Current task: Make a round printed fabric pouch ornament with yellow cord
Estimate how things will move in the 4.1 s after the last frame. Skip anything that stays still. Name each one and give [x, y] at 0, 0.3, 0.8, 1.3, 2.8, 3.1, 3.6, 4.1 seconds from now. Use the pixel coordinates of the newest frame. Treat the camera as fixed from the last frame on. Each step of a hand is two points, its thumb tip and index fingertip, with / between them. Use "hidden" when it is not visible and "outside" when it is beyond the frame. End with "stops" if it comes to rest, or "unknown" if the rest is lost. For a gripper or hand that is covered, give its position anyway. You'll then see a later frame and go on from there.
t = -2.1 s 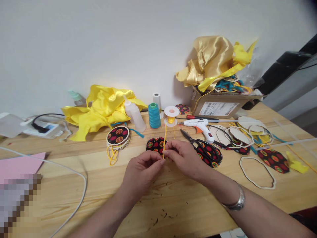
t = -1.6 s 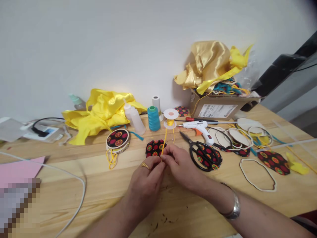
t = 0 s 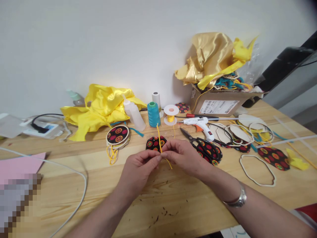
left hand: [162, 156]/[164, 157] [159, 153]/[159, 153] [157, 151]/[157, 151] [158, 152]/[158, 151] [161, 154]/[162, 154] [162, 154]/[164, 155] [162, 154]/[161, 157] [161, 161]/[166, 159]
right hand: [163, 154]/[162, 156] [166, 152]/[163, 155] [163, 153]/[164, 157] [160, 167]/[158, 167] [161, 153]/[161, 156] [165, 151]/[164, 156] [166, 148]/[168, 154] [165, 149]/[167, 154]

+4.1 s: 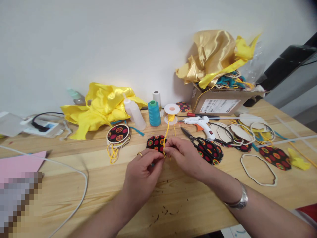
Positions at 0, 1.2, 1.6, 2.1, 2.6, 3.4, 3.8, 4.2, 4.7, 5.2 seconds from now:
left hand: [162, 160]/[166, 158] [155, 158]/[160, 154] [163, 156]/[166, 153] [163, 156]/[165, 157] [163, 158]/[164, 157] [164, 162]/[164, 164] [163, 161]/[164, 163] [164, 162]/[163, 164] [164, 163]/[164, 167] [163, 159]/[163, 160]
right hand: [165, 148]/[167, 153] [165, 147]/[167, 153] [164, 150]/[165, 156] [163, 152]/[163, 156] [163, 155]/[164, 158] [162, 158]/[165, 161] [163, 158]/[165, 161] [163, 158]/[166, 162] [163, 159]/[166, 162] [162, 156]/[164, 158]

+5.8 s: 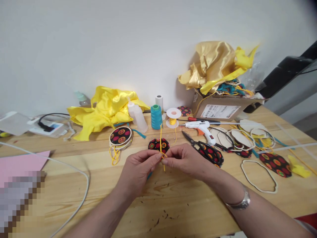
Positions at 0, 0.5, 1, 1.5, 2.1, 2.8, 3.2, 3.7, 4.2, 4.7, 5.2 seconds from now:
short yellow cord: [161, 151] [158, 150] [159, 150] [159, 150] [159, 151] [159, 152] [159, 150] [162, 154] [161, 154] [167, 153] [168, 152]
left hand: [161, 155]/[162, 156] [159, 152]/[159, 151] [160, 155]/[160, 155] [160, 152]/[161, 154] [160, 154]/[161, 154] [160, 155]/[160, 154] [161, 153]/[161, 153] [161, 157]/[163, 157] [161, 156]/[163, 161] [166, 160]/[167, 168] [165, 160]/[168, 165]
right hand: [161, 160]/[168, 166] [167, 154]/[163, 156] [163, 168]/[161, 165] [168, 147]/[165, 153] [165, 149]/[166, 152] [163, 165]/[159, 165] [163, 169]/[162, 169] [158, 163]/[164, 154] [163, 150]/[163, 153] [162, 155]/[167, 158] [164, 152]/[169, 157]

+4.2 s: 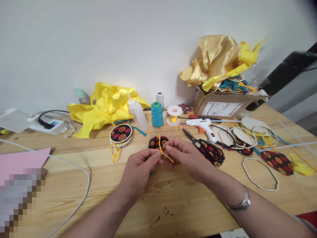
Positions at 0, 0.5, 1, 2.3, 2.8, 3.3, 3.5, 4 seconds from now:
short yellow cord: [162, 151] [168, 150] [169, 150] [169, 149] [168, 147] [166, 149] stops
left hand: [161, 154]/[164, 158] [167, 158]/[168, 166] [166, 158]/[169, 162] [164, 157]/[166, 156] [163, 156]/[164, 157] [163, 162]/[169, 160] [164, 163]/[170, 160] [164, 157]/[162, 148]
right hand: [164, 148]/[164, 151] [163, 152]/[168, 156] [164, 150]/[170, 155] [170, 148]/[173, 154] [170, 146]/[173, 152] [167, 150]/[169, 156] stops

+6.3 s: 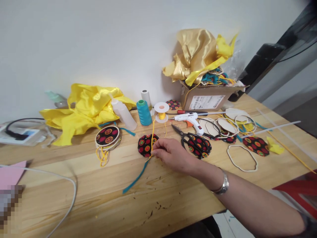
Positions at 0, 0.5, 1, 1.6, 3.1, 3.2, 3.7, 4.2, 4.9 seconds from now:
right hand: [153, 152]/[154, 155] [154, 150]/[155, 154] [153, 150]/[156, 155] [154, 149]/[155, 154] [152, 149]/[154, 152] [153, 149]/[152, 153] [154, 147]/[157, 151] [154, 159]/[152, 159] [151, 144]/[153, 153]

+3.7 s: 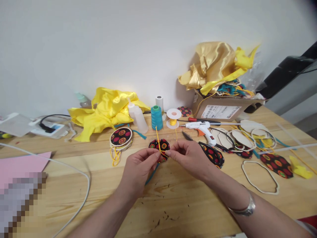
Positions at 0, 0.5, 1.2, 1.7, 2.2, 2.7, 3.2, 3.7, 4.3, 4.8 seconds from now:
short yellow cord: [160, 151] [160, 151] [164, 152] stops
left hand: [161, 153]/[161, 154] [161, 153]/[161, 154] [166, 155]/[167, 157] [167, 158]/[168, 161] [167, 158]/[168, 161] [166, 157]/[167, 160] [166, 156]/[166, 160] [165, 155]/[167, 157] [167, 159]/[169, 160] [163, 165]/[170, 158]
right hand: [167, 152]/[169, 157] [166, 165]/[164, 164] [164, 149]/[165, 158] [165, 148]/[168, 160] [164, 156]/[167, 159] [163, 157]/[165, 160] [166, 155]/[166, 157] [168, 152]/[170, 158] [168, 151]/[170, 156] [166, 153]/[167, 157]

